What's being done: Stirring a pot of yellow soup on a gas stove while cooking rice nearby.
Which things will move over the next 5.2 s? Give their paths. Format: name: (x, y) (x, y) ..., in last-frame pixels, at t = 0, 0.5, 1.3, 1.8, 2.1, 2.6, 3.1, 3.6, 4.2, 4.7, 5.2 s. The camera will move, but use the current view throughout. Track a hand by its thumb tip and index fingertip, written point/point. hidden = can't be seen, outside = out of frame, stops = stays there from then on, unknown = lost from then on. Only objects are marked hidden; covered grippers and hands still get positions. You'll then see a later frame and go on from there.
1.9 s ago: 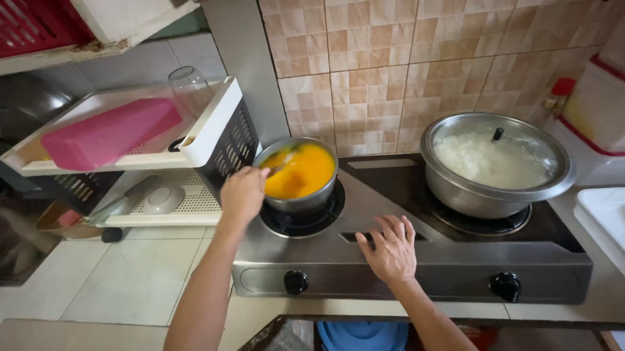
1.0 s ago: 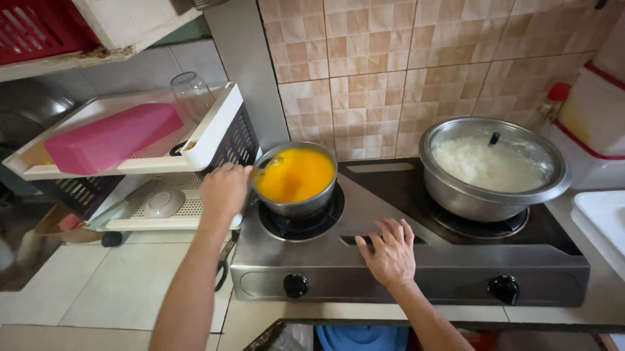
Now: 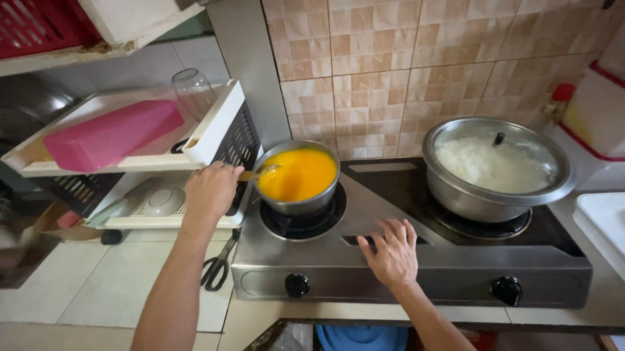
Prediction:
metal spoon: (251, 175) (285, 178) (259, 170) (290, 187) (264, 190) (270, 167) (281, 195) (258, 173) (293, 191) (252, 176) (292, 183)
left hand: (241, 168)/(230, 180) (271, 177)/(261, 189) (253, 169)/(244, 178) (275, 183)/(266, 195) (249, 180)/(239, 191) (268, 169)/(260, 179) (266, 187)/(253, 201) (248, 170)/(239, 181) (279, 190)/(269, 200) (239, 172)/(229, 183) (278, 183)/(268, 195)

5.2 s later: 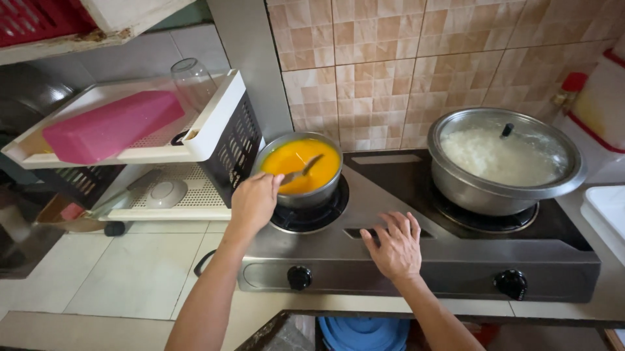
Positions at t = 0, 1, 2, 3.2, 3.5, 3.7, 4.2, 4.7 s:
metal spoon: (295, 175) (288, 165) (277, 161) (278, 160) (298, 176) (296, 172) (298, 171) (290, 154)
left hand: (281, 176)/(271, 188) (277, 169)/(269, 180) (269, 161)/(261, 174) (274, 162)/(265, 173) (288, 171)/(280, 180) (290, 175)/(287, 172) (261, 176)/(247, 164) (256, 240)/(243, 224)
right hand: (364, 232)/(377, 229) (365, 232)/(378, 229) (364, 231)/(377, 227) (364, 230)/(377, 227) (349, 218)/(357, 208) (296, 187)/(297, 154) (290, 164)/(287, 155) (299, 142)/(300, 137)

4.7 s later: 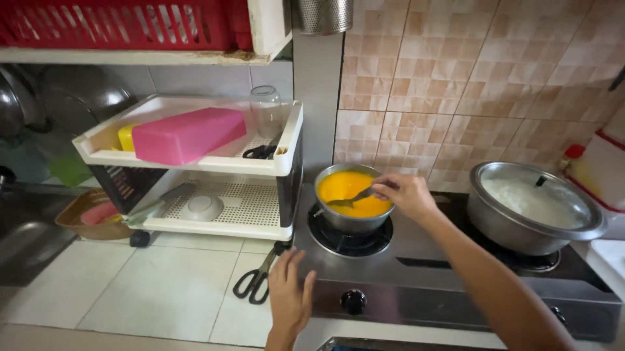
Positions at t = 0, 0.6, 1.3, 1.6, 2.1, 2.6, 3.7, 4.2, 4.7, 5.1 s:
metal spoon: (362, 195) (388, 185) (374, 216) (384, 199) (395, 186) (384, 183) (404, 212) (400, 187) (407, 201) (402, 215)
left hand: (313, 273)/(301, 253) (306, 263)/(282, 240) (311, 270)/(286, 241) (312, 269)/(288, 241) (313, 268)/(288, 242) (313, 267)/(289, 243) (313, 266)/(291, 243) stops
right hand: (376, 187)/(375, 182) (397, 183)/(397, 180) (395, 214)/(396, 209) (405, 201)/(406, 196) (417, 186)/(419, 182) (396, 181)/(398, 177) (432, 207)/(434, 200) (420, 187)/(420, 184) (421, 199)/(423, 199) (419, 212)/(421, 210)

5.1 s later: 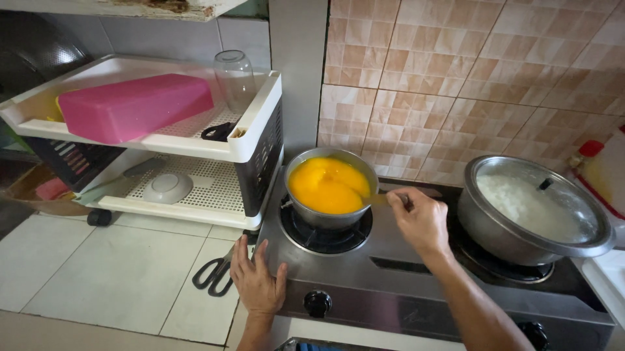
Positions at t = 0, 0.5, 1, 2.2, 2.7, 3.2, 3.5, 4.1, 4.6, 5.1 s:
metal spoon: (375, 199) (346, 206) (369, 184) (345, 206) (371, 196) (379, 178) (365, 187) (353, 208) (379, 182) (379, 179)
right hand: (392, 195)/(395, 192) (368, 206)/(371, 201) (393, 187)/(395, 183) (368, 208)/(371, 202) (395, 196)/(398, 192) (395, 178)/(397, 175) (388, 190)/(390, 185) (379, 208)/(380, 202) (402, 181)/(405, 178) (394, 176)/(397, 175)

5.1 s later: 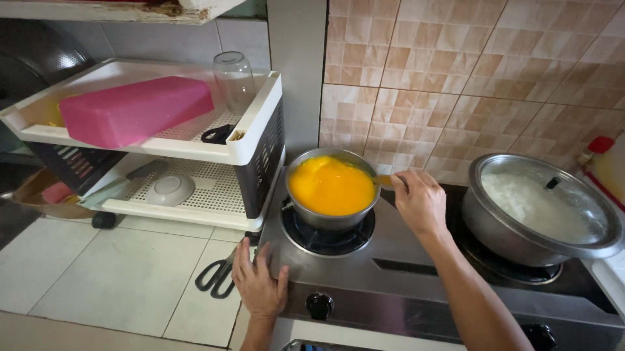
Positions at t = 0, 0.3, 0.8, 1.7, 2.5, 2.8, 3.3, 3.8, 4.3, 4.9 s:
metal spoon: (380, 179) (385, 190) (360, 205) (372, 176) (339, 184) (353, 201) (376, 181) (378, 181) (376, 199) (336, 202)
right hand: (395, 176)/(398, 176) (398, 183)/(401, 181) (380, 195)/(381, 190) (388, 176)/(389, 174) (356, 178)/(358, 174) (374, 191)/(376, 185) (399, 176)/(401, 171) (391, 181)/(394, 178) (390, 193)/(393, 190) (355, 206)/(359, 201)

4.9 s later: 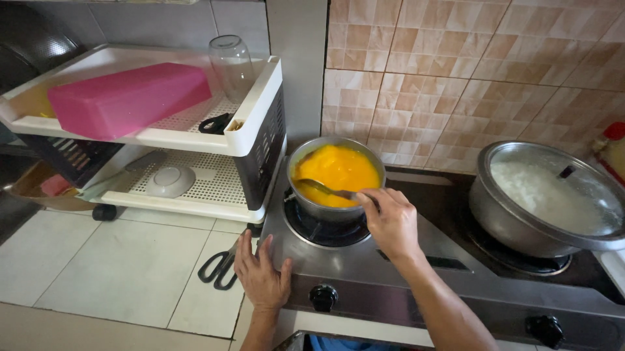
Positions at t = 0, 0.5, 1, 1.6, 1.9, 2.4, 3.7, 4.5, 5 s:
metal spoon: (340, 193) (377, 173) (367, 164) (355, 190) (378, 194) (377, 165) (350, 197) (380, 168) (350, 173)
right hand: (360, 197)/(364, 192) (397, 175)/(398, 173) (380, 160)/(383, 157) (374, 187)/(378, 179) (404, 185)/(407, 179) (396, 167)/(398, 164) (370, 192)/(374, 185) (400, 170)/(400, 168) (369, 171)/(370, 166)

